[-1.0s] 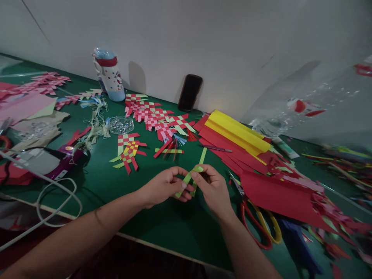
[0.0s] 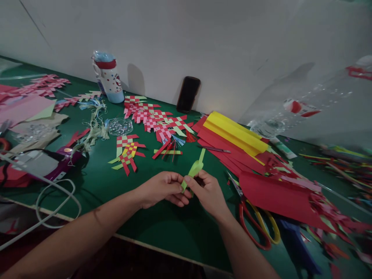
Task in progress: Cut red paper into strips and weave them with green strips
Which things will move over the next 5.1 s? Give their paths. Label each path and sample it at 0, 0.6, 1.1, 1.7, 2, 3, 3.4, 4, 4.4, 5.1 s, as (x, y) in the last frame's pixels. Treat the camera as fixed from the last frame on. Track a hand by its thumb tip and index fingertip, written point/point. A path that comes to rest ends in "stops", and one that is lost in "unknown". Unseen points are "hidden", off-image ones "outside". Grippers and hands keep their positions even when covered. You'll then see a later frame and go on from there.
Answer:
green paper strip: (192, 172) (193, 172) (192, 171) (192, 178) (193, 176) (188, 178) (188, 179) (191, 176) (188, 179) (195, 175)
left hand: (190, 191)/(188, 189) (193, 187)/(186, 190) (191, 187)/(185, 190) (191, 192)/(182, 193) (189, 191)/(183, 193) (187, 184)/(182, 191) (183, 185)/(179, 192) (181, 182)/(178, 191) (181, 183)/(179, 191) (185, 184)/(181, 188)
right hand: (185, 177)/(189, 182) (185, 177)/(189, 182) (185, 177)/(190, 183) (195, 171)/(196, 172) (187, 180)/(186, 177) (189, 172)/(191, 174) (192, 171)/(195, 177) (184, 176)/(187, 182) (193, 171)/(196, 181) (186, 176)/(188, 181)

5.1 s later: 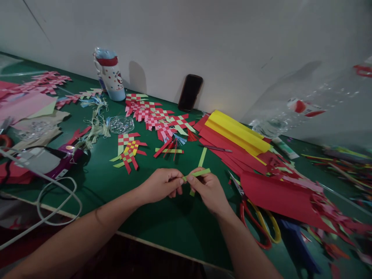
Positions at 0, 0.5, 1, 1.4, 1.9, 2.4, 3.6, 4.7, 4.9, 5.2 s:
green paper strip: (197, 174) (199, 172) (195, 171) (191, 172) (168, 143) (167, 145) stops
green paper strip: (200, 166) (200, 166) (200, 166) (200, 166) (200, 166) (197, 172) (193, 173) (200, 169) stops
left hand: (187, 183)/(183, 187) (188, 181)/(184, 181) (186, 177)/(181, 179) (184, 175)/(180, 177) (164, 149)/(163, 153) (161, 145)/(159, 140) (191, 184)/(187, 185) (190, 184)/(184, 181) (189, 180)/(183, 182) (189, 185)/(186, 182)
right hand: (187, 175)/(189, 180) (192, 171)/(193, 177) (200, 167)/(201, 173) (206, 163)/(202, 168) (197, 172)/(199, 163) (196, 172)/(193, 170) (190, 173)/(188, 176) (195, 169)/(196, 174) (190, 172)/(192, 176) (187, 173)/(188, 177)

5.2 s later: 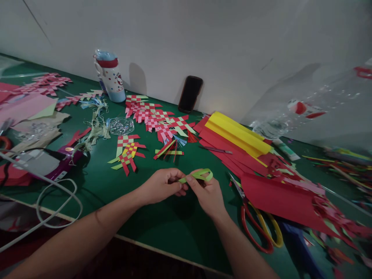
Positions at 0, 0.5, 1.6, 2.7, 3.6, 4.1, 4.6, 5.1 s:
left hand: (189, 188)/(187, 184) (190, 183)/(184, 183) (187, 180)/(184, 179) (187, 180)/(183, 182) (185, 178)/(181, 179) (185, 179)/(181, 181) (189, 179)/(183, 182) (186, 178)/(180, 179)
right hand: (187, 175)/(188, 179) (190, 173)/(192, 176) (186, 174)/(188, 176) (186, 175)/(188, 180) (205, 167)/(206, 178) (204, 167)/(207, 180) (185, 177)/(188, 180) (206, 167)/(205, 175)

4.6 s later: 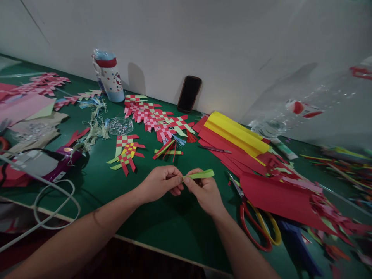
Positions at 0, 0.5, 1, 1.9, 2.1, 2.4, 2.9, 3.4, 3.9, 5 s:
green paper strip: (199, 175) (192, 174) (195, 173) (196, 172) (200, 181) (197, 184) (197, 175) (197, 174) (192, 176) (193, 175)
left hand: (188, 179)/(182, 182) (185, 177)/(179, 179) (186, 176)/(180, 178) (186, 177)/(180, 180) (184, 183)/(179, 185) (186, 184)/(184, 190) (187, 187)/(186, 181) (185, 182)/(183, 184) (185, 180)/(181, 186) (181, 178)/(180, 185)
right hand: (184, 177)/(187, 180) (205, 167)/(204, 175) (199, 169)/(198, 169) (214, 164)/(207, 166) (194, 182)/(193, 168) (193, 185)/(193, 183) (191, 174)/(191, 175) (191, 173)/(190, 173) (202, 167)/(201, 173) (203, 167)/(204, 174)

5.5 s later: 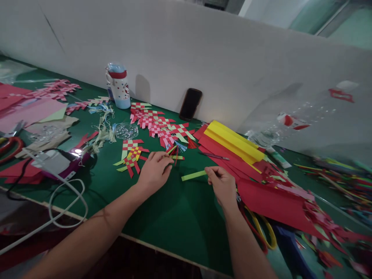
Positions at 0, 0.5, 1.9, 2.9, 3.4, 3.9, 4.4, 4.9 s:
green paper strip: (172, 150) hidden (208, 159) (208, 173) (208, 173) (208, 173) (207, 168) (193, 189)
folded red paper strip: hidden hidden (183, 164) (202, 182) (181, 196) (177, 203) (166, 199) (162, 183)
left hand: (170, 166)/(173, 164) (168, 167)/(172, 158) (159, 211)/(165, 200) (168, 217)/(173, 196) (166, 216)/(171, 204) (162, 214)/(168, 216) (155, 208)/(158, 210) (149, 197)/(151, 197)
right hand: (206, 167)/(206, 171) (199, 172)/(198, 164) (210, 164)/(212, 162) (196, 194)/(196, 196) (185, 207)/(188, 190) (190, 203)/(186, 195) (213, 176)/(209, 171) (197, 196)/(195, 195)

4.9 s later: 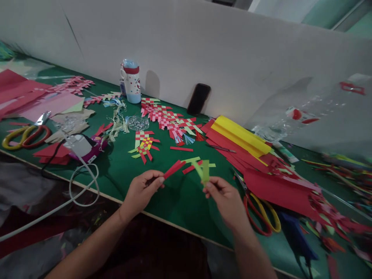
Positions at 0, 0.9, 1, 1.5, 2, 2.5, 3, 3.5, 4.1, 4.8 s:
green paper strip: (203, 172) (190, 186) (188, 183) (177, 180) (178, 179) (173, 176) (171, 175) (195, 190) (201, 197) (200, 193)
folded red paper strip: (173, 170) (183, 180) (185, 183) (190, 195) (193, 194) (189, 196) (185, 202) (183, 217) (176, 221) (177, 214)
left hand: (164, 178)/(165, 180) (175, 183)/(175, 187) (176, 185)/(175, 189) (176, 193)/(179, 197) (178, 194)/(182, 195) (177, 186)/(176, 187) (169, 194)/(173, 181) (173, 202)/(185, 180) (179, 198)/(182, 180) (179, 190)/(179, 192)
right hand: (207, 180)/(204, 181) (188, 193)/(184, 195) (187, 192)/(182, 194) (181, 195)/(191, 181) (176, 200)/(184, 180) (191, 194)/(187, 193) (200, 194)/(198, 192) (182, 190)/(184, 195) (183, 194)/(185, 192) (184, 188)/(183, 192)

